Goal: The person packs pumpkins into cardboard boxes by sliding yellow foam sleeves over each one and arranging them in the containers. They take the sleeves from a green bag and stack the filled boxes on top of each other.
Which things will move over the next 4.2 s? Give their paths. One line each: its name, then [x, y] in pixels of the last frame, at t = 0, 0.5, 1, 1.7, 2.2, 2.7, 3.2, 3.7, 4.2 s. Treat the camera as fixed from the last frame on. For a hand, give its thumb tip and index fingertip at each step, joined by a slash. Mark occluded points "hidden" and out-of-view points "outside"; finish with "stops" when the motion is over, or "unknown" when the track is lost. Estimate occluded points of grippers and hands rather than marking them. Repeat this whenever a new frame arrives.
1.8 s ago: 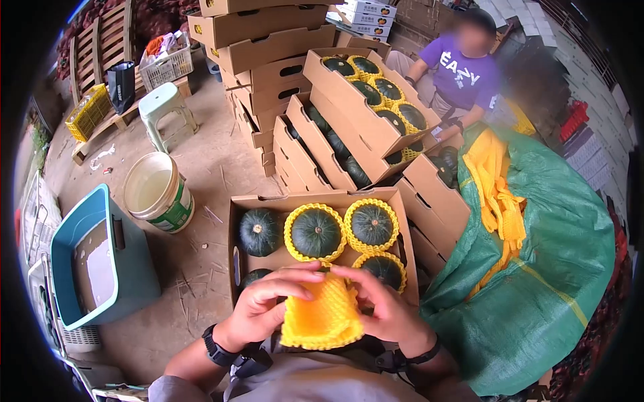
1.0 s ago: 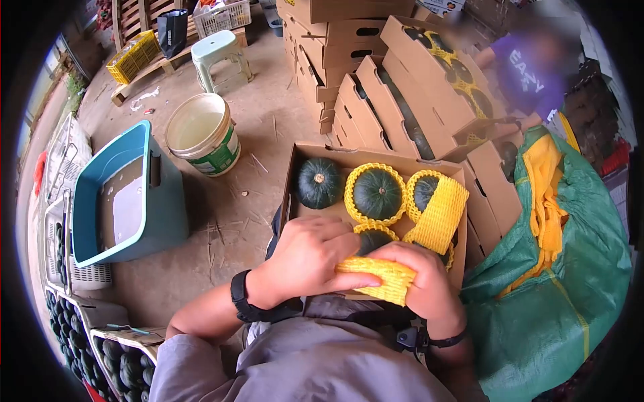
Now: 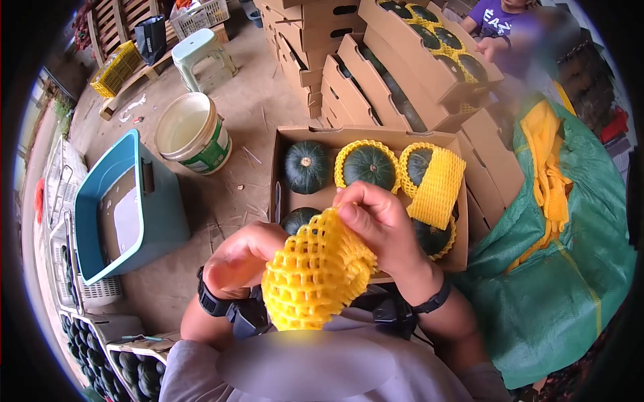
yellow foam net sleeve: [316, 269] [234, 214] [287, 173] [322, 213] [306, 224] [298, 241] [324, 239] [299, 237] [299, 237]
yellow foam net sleeve: [438, 188] [438, 188] [438, 188] [438, 188] [438, 188] [438, 188] [438, 188] [383, 267] [393, 214]
dark green pumpkin: [300, 222] [298, 234] [310, 240] [323, 216] [316, 225] [300, 242] [320, 239] [299, 244] [299, 244]
left hand: [171, 279]/[299, 269] [169, 231]/[215, 177] [252, 266]/[297, 207] [317, 227]/[297, 170] [261, 235]/[274, 206] [278, 260]/[267, 263] [327, 262]/[330, 221] [367, 272]/[374, 240] [402, 286]/[396, 196]
right hand: [336, 210]/[334, 216] [308, 260]/[283, 216] [330, 217]/[296, 209] [347, 213]/[345, 167] [326, 268]/[322, 174] [309, 270]/[289, 230] [349, 258]/[345, 224] [404, 265]/[397, 251] [387, 217]/[411, 198]

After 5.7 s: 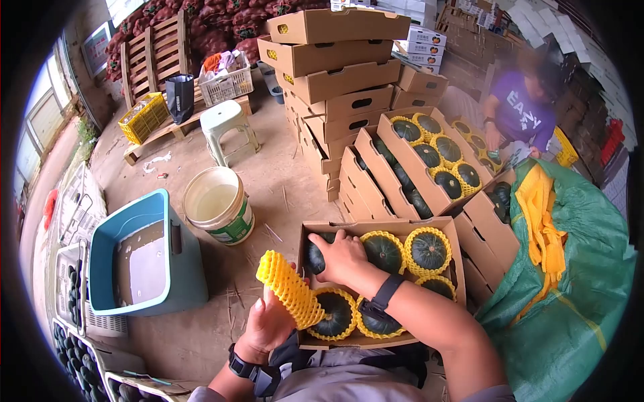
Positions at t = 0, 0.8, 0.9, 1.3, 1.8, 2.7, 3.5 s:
yellow foam net sleeve: [331, 314] [331, 314] [331, 314] [331, 314] [331, 314] [331, 314] [272, 253]
yellow foam net sleeve: [290, 289] [342, 271] [343, 268] [332, 278] [316, 283] [322, 260] [260, 236]
dark green pumpkin: [331, 314] [331, 314] [331, 314] [331, 314] [331, 314] [331, 314] [273, 255]
dark green pumpkin: [322, 253] [345, 314] [338, 294] [336, 285] [323, 283] [322, 260] [260, 235]
open cardboard box of pumpkins: [380, 283] [380, 283] [380, 283] [380, 283] [380, 283] [372, 285] [291, 231]
left hand: [258, 300]/[285, 264] [328, 335]/[327, 273] [336, 306]/[306, 259] [337, 302]/[310, 256] [306, 283]/[320, 263] [304, 332]/[295, 292] [261, 267]/[261, 254]
right hand: [319, 278]/[314, 235] [377, 276]/[385, 268] [381, 270]/[392, 270] [366, 254]/[349, 246] [315, 324]/[339, 245] [462, 275]/[465, 256] [378, 260]/[375, 244]

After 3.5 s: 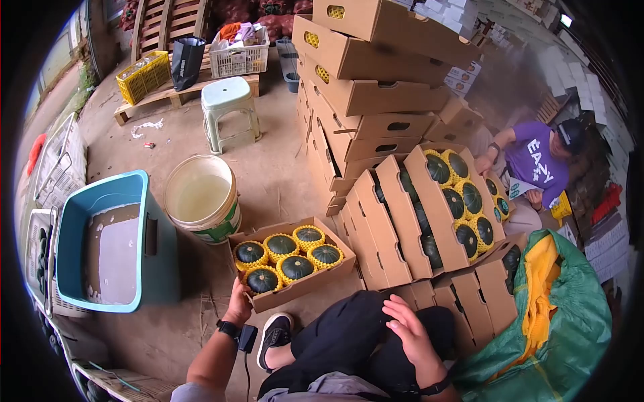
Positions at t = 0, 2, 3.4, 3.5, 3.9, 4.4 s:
yellow foam net sleeve: [263, 280] [311, 302] stops
yellow foam net sleeve: [250, 253] [281, 265] stops
dark green pumpkin: [263, 280] [311, 302] stops
dark green pumpkin: [250, 252] [279, 264] stops
open cardboard box of pumpkins: [290, 261] [478, 298] stops
open cardboard box of pumpkins: [505, 276] [507, 274] [390, 348] [387, 339] [399, 327] [443, 336]
left hand: [246, 289]/[247, 272] [295, 325]/[303, 328] [328, 388]/[335, 333] [324, 380]/[330, 327] [345, 345]/[350, 303] [457, 373]/[438, 318]
right hand: [390, 324]/[389, 304] [513, 314]/[522, 310] [528, 331]/[534, 318] [524, 330]/[530, 315] [488, 324]/[507, 310] [496, 333]/[519, 312]

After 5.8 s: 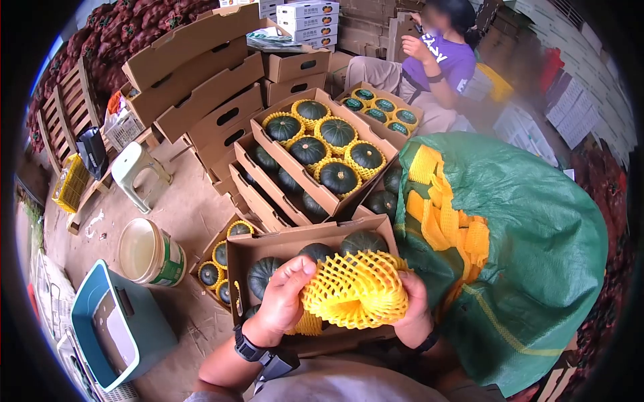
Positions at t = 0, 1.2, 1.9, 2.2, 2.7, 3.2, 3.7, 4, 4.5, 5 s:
yellow foam net sleeve: [354, 290] [309, 291] [335, 257] [328, 272] [319, 307] [365, 302] [376, 303] stops
yellow foam net sleeve: [306, 323] [306, 323] [306, 323] [306, 323] [306, 323] [274, 282] [298, 321] [317, 270] [316, 285] [288, 323]
dark green pumpkin: hidden [357, 284] [336, 285] [328, 283] [324, 307] [368, 302] [376, 304] stops
dark green pumpkin: [314, 310] [314, 310] [314, 310] [314, 310] [314, 310] [314, 310] [314, 310] [314, 310] [314, 310] [329, 303]
left hand: [310, 273]/[326, 259] [334, 340]/[321, 280] [336, 306]/[306, 256] [332, 302]/[297, 257] [302, 296]/[311, 273] [293, 307]/[293, 274] [303, 319]/[281, 311] [340, 317]/[312, 275] [307, 314]/[292, 277] [174, 311]/[261, 294]
right hand: [401, 273]/[363, 256] [355, 298]/[375, 255] [380, 262]/[388, 262] [352, 282]/[366, 245] [324, 347]/[335, 276] [363, 326]/[351, 293] [316, 310]/[300, 299] [324, 278]/[331, 271] [374, 277]/[327, 265] [298, 320]/[288, 313]

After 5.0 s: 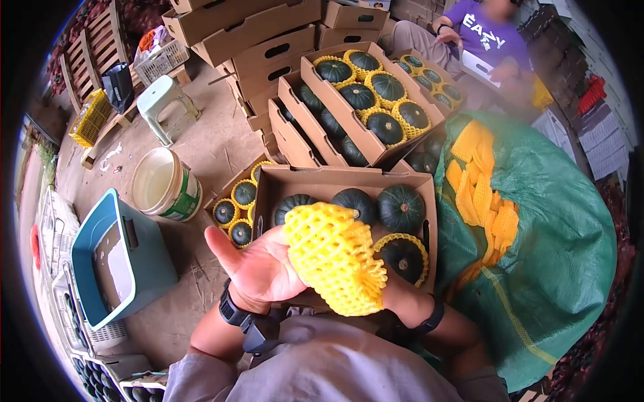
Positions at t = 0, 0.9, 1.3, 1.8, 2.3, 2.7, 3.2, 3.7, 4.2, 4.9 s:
yellow foam net sleeve: [401, 260] [401, 260] [401, 260] [401, 260] [401, 260] [401, 260] [401, 260] [412, 257] [418, 258] [418, 258]
yellow foam net sleeve: [335, 257] [278, 224] [317, 205] [327, 214] [357, 212] [345, 234] [341, 262] [345, 269] [373, 265] [364, 258]
yellow foam net sleeve: hidden hidden hidden hidden hidden hidden hidden hidden [473, 185] [459, 199]
dark green pumpkin: [401, 260] [401, 260] [401, 260] [401, 260] [401, 260] [401, 260] [401, 260] [417, 255] stops
dark green pumpkin: [371, 246] [403, 235] [353, 238] [325, 226] [354, 215] [345, 233] [349, 262] [344, 269] [368, 265] [354, 269]
left hand: [190, 232]/[313, 214] [264, 260]/[273, 208] [335, 267]/[328, 214] [339, 268]/[329, 214] [361, 229]/[326, 177] [340, 233]/[324, 192] [313, 263]/[323, 238] [314, 281]/[315, 260] [362, 278]/[386, 226] [365, 273]/[371, 224]
right hand: [338, 260]/[325, 251] [444, 223]/[400, 195] [364, 271]/[377, 227] [360, 239]/[341, 224] [386, 222]/[408, 209] [370, 230]/[375, 197] [352, 301]/[354, 226] [400, 260]/[405, 231] [446, 222]/[454, 212] [462, 210]/[457, 204]

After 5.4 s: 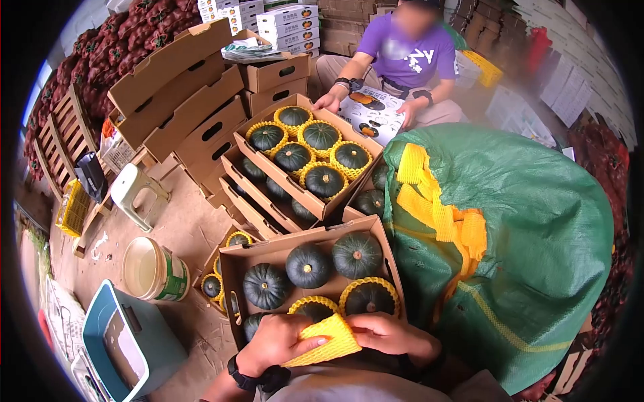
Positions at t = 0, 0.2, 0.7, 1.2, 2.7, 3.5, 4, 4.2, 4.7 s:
yellow foam net sleeve: [324, 341] [334, 331] [334, 324] [306, 331] [311, 280] [308, 299] [308, 305] [409, 268] [360, 241]
dark green pumpkin: [309, 266] [309, 266] [309, 266] [309, 266] [303, 280] [309, 300] [315, 306] [406, 264] [368, 241]
dark green pumpkin: [357, 255] [357, 255] [357, 255] [357, 255] [357, 255] [357, 255] [357, 255] [357, 255] [316, 270]
left hand: [326, 342]/[305, 334] [336, 333]/[314, 315] [302, 318]/[310, 307] [268, 352]/[266, 321] [298, 265]/[292, 249] [285, 286]/[285, 267] [300, 301]/[304, 280] [342, 280]/[347, 256] [319, 288]/[328, 254]
right hand: [349, 338]/[340, 332] [329, 328]/[325, 314] [377, 308]/[345, 294] [330, 316]/[324, 295] [325, 276]/[325, 249] [320, 298]/[327, 266] [313, 342]/[324, 272] [448, 262]/[407, 244] [356, 263]/[376, 214]

